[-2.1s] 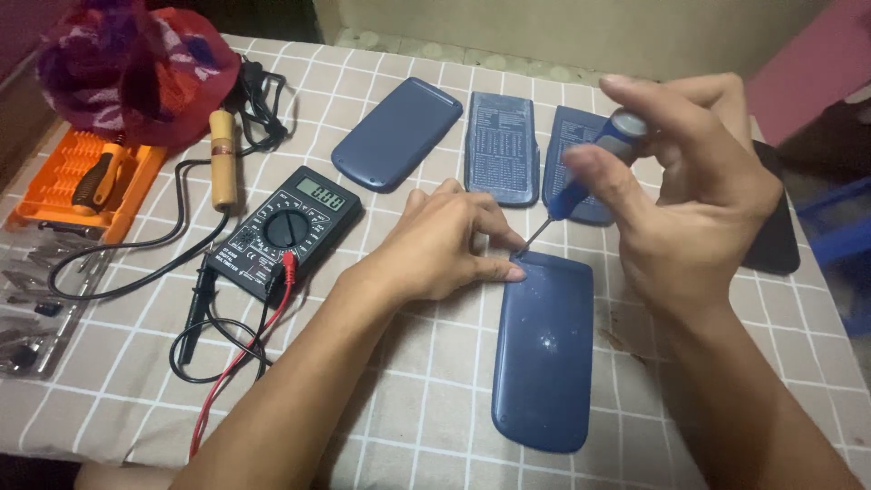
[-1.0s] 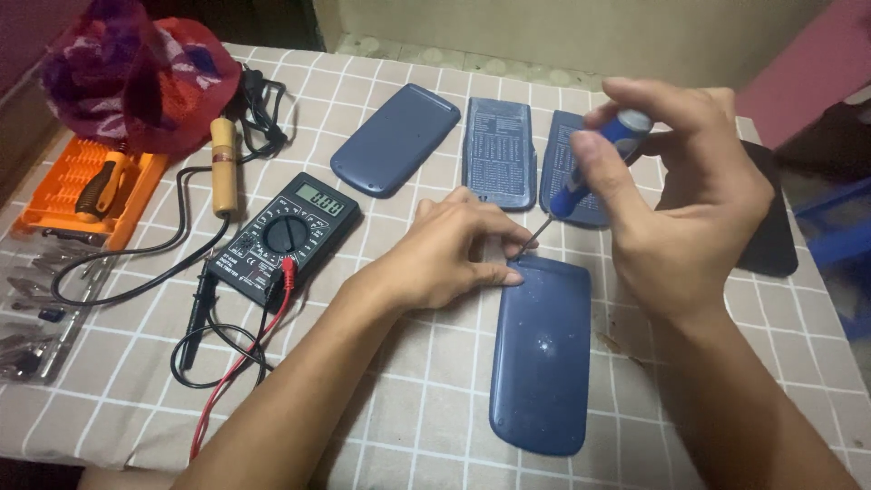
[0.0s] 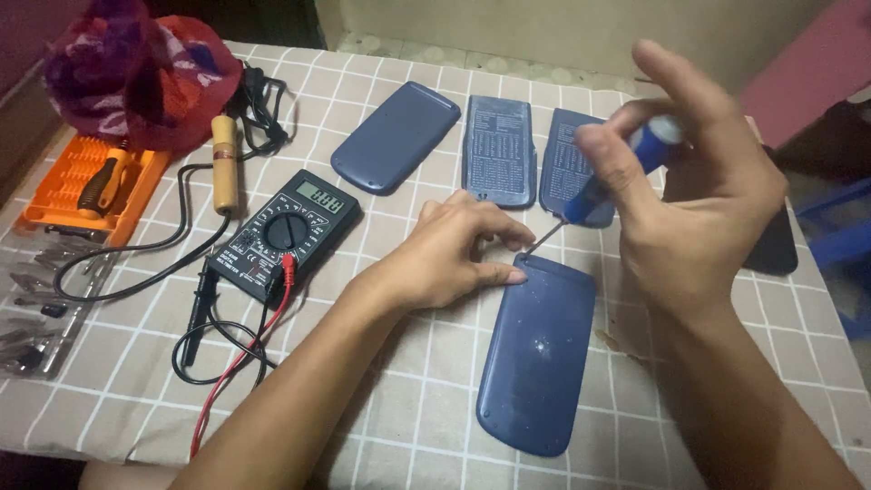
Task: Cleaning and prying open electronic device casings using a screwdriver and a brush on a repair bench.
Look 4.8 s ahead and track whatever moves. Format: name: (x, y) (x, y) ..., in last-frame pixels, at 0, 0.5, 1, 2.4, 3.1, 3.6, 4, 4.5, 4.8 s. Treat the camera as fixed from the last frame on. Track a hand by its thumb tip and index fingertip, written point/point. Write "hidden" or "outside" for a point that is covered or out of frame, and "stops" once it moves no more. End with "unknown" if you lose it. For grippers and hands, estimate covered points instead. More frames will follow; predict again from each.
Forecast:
blue and grey screwdriver: (593, 192) (584, 181) (648, 168) (564, 233) stops
left hand: (523, 281)/(531, 246) (524, 280)/(527, 254) (522, 282)/(522, 254) (518, 258)/(514, 257) (510, 246)/(503, 240) (499, 243)/(500, 238) (507, 257)/(502, 253) (504, 248)/(525, 230) (515, 257)/(509, 247)
right hand: (580, 122)/(646, 53) (586, 116)/(672, 29) (669, 88)/(679, 31) (532, 272)/(513, 231) (532, 270)/(517, 235) stops

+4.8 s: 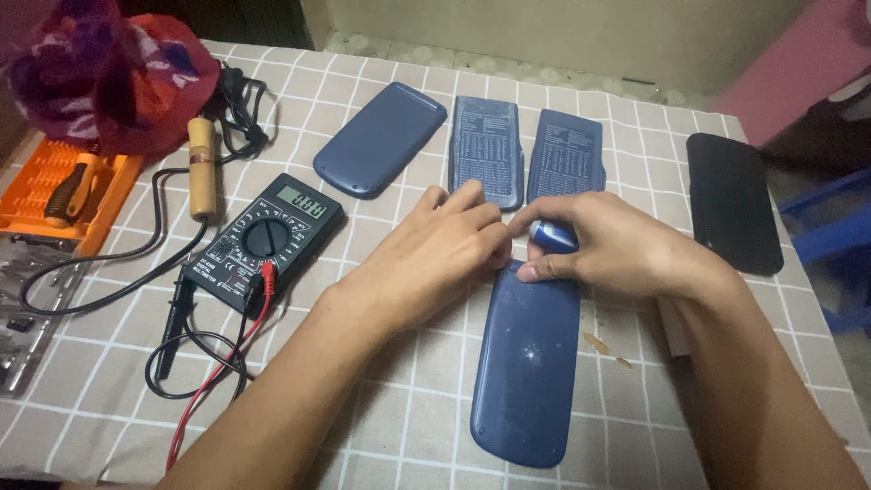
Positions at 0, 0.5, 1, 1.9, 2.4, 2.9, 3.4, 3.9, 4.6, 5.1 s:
blue and grey screwdriver: (553, 237) (552, 237) (553, 237) (564, 220) (592, 179) (599, 174) (604, 160) (609, 149) (737, 150) (717, 304)
blue-backed calculator with white keys: (527, 362) (526, 363) (526, 362) (523, 340) (491, 289) (420, 251) (421, 262) (423, 265) (466, 230) (474, 283)
left hand: (502, 260)/(496, 250) (504, 258)/(505, 242) (504, 256)/(487, 251) (536, 287)/(503, 246) (534, 243)/(553, 183) (461, 254)/(550, 169) (492, 271)/(535, 214) (503, 277)/(525, 247) (506, 196)/(513, 121) (525, 226)/(540, 191)
right hand: (522, 279)/(506, 242) (519, 279)/(507, 242) (519, 277)/(505, 244) (523, 253)/(503, 220) (531, 215)/(527, 158) (533, 208)/(535, 166) (557, 170)/(545, 156) (562, 159)/(548, 145) (862, 134)/(773, 117) (771, 323)/(726, 293)

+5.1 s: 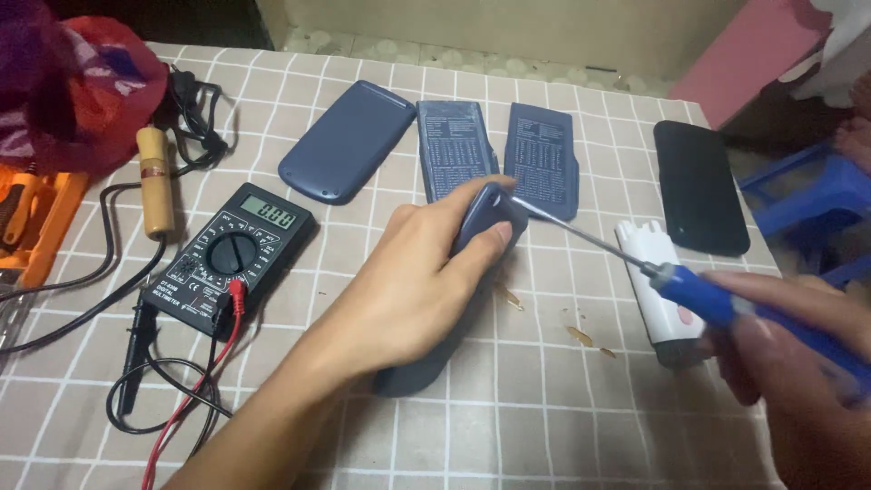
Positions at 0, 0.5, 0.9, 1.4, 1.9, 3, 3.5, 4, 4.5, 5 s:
blue and grey screwdriver: (694, 291) (668, 280) (668, 280) (665, 277) (665, 275) (655, 264) (649, 302) (662, 212) (563, 148) (533, 177)
blue-backed calculator with white keys: (452, 289) (443, 291) (444, 293) (439, 292) (438, 292) (440, 293) (441, 295) (507, 339) (506, 368) (512, 365)
left hand: (501, 227)/(514, 188) (501, 226)/(495, 242) (499, 225)/(497, 243) (496, 221)/(488, 250) (494, 221)/(480, 251) (491, 221)/(483, 249) (494, 226)/(488, 256) (530, 269)/(522, 233) (528, 303)/(494, 273) (511, 304)/(483, 265)
right hand: (747, 308)/(702, 279) (711, 303)/(681, 271) (711, 310)/(679, 269) (709, 303)/(673, 263) (713, 300)/(672, 264) (717, 261)/(674, 255) (700, 269)/(666, 265) (699, 226)/(678, 195) (554, 110)/(586, 93) (524, 147)/(558, 110)

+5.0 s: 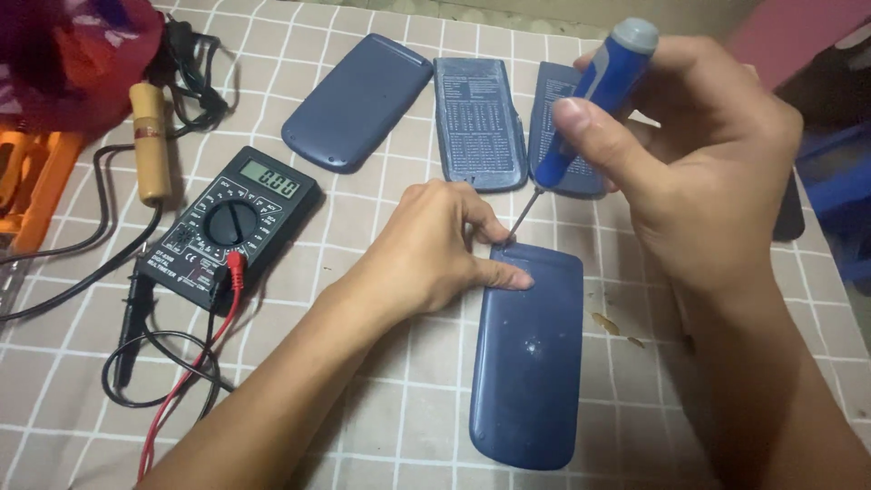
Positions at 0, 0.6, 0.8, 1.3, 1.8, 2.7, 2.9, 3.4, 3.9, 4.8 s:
blue and grey screwdriver: (566, 144) (575, 153) (575, 155) (576, 154) (564, 163) (578, 172) (580, 170) (585, 182) (586, 176) (601, 173)
blue-backed calculator with white keys: (528, 354) (547, 356) (555, 353) stops
left hand: (530, 288)/(501, 244) (540, 291)/(498, 250) (544, 289)/(498, 253) (543, 287)/(501, 252) (544, 287)/(501, 252) (545, 289)/(502, 256) (544, 289)/(505, 254) (545, 288)/(507, 255) (545, 290)/(528, 233) (545, 291)/(528, 240)
right hand: (558, 107)/(603, 61) (571, 120)/(613, 75) (568, 123)/(611, 75) (573, 115)/(623, 79) (569, 127)/(592, 52) (603, 115)/(659, 12) (625, 144)/(657, 29) (595, 128)/(659, 56) (625, 112)/(682, 30) (704, 146)/(687, 35)

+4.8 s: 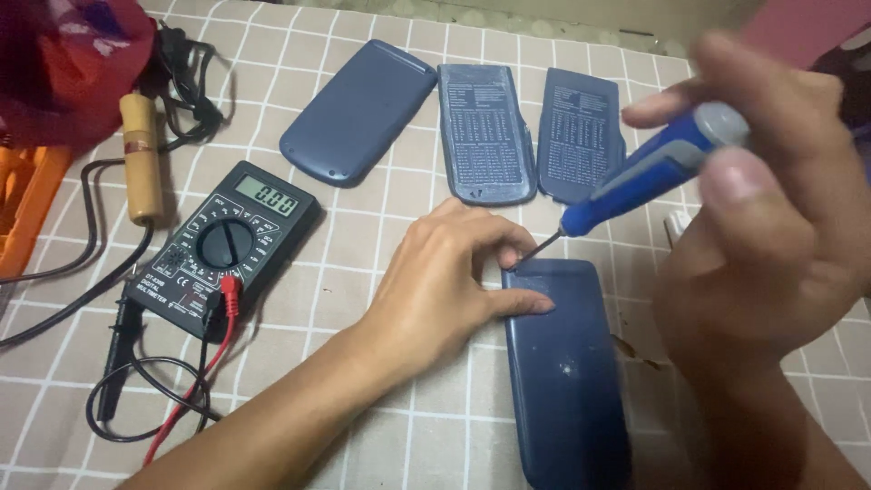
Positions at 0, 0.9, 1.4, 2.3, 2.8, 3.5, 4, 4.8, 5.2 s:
blue and grey screwdriver: (612, 196) (607, 201) (603, 183) (624, 194) (618, 188) (614, 181) (606, 183) (642, 196) (646, 186)
right hand: (728, 172)/(707, 48) (636, 160)/(698, 68) (687, 112)/(707, 26) (729, 147)/(711, 47) (734, 127)/(706, 61) (692, 116)/(745, 22) (660, 151)/(701, 57) (733, 121)/(743, 51) (747, 100)/(752, 42)

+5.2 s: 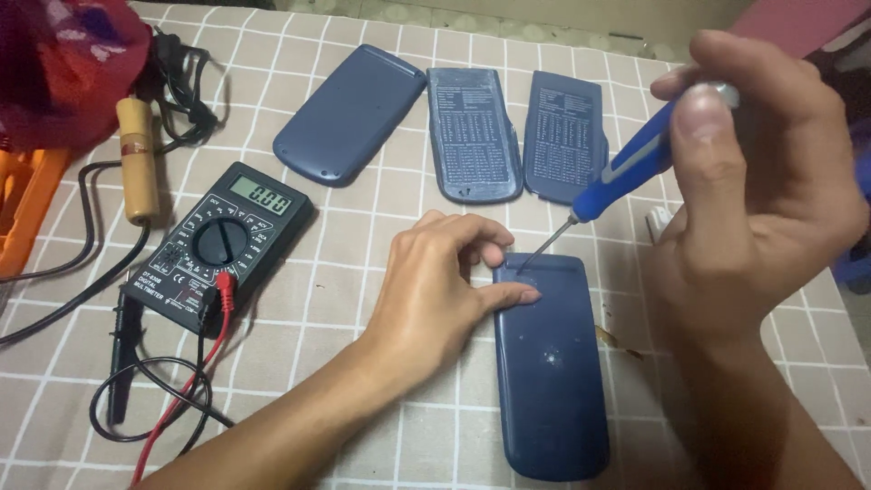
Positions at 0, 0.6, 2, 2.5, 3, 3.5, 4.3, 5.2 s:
blue and grey screwdriver: (616, 181) (630, 133) (501, 209) (506, 212) (510, 210) (517, 208) (580, 174) (610, 148)
blue-backed calculator with white keys: (550, 363) (551, 368) (559, 373) (561, 375) (561, 375) (561, 375) (561, 375) (555, 337)
left hand: (540, 302)/(511, 252) (541, 304)/(503, 270) (495, 265)/(467, 276) (458, 187)/(449, 191) (446, 178)/(450, 179) (474, 207)/(467, 202) (469, 195)/(468, 194) (533, 303)/(535, 269)
right hand: (702, 100)/(707, 47) (587, 129)/(576, 109) (497, 222)/(490, 198) (499, 220)/(489, 200) (505, 213)/(492, 193) (502, 208)/(493, 187) (534, 162)/(526, 159) (572, 125)/(562, 139)

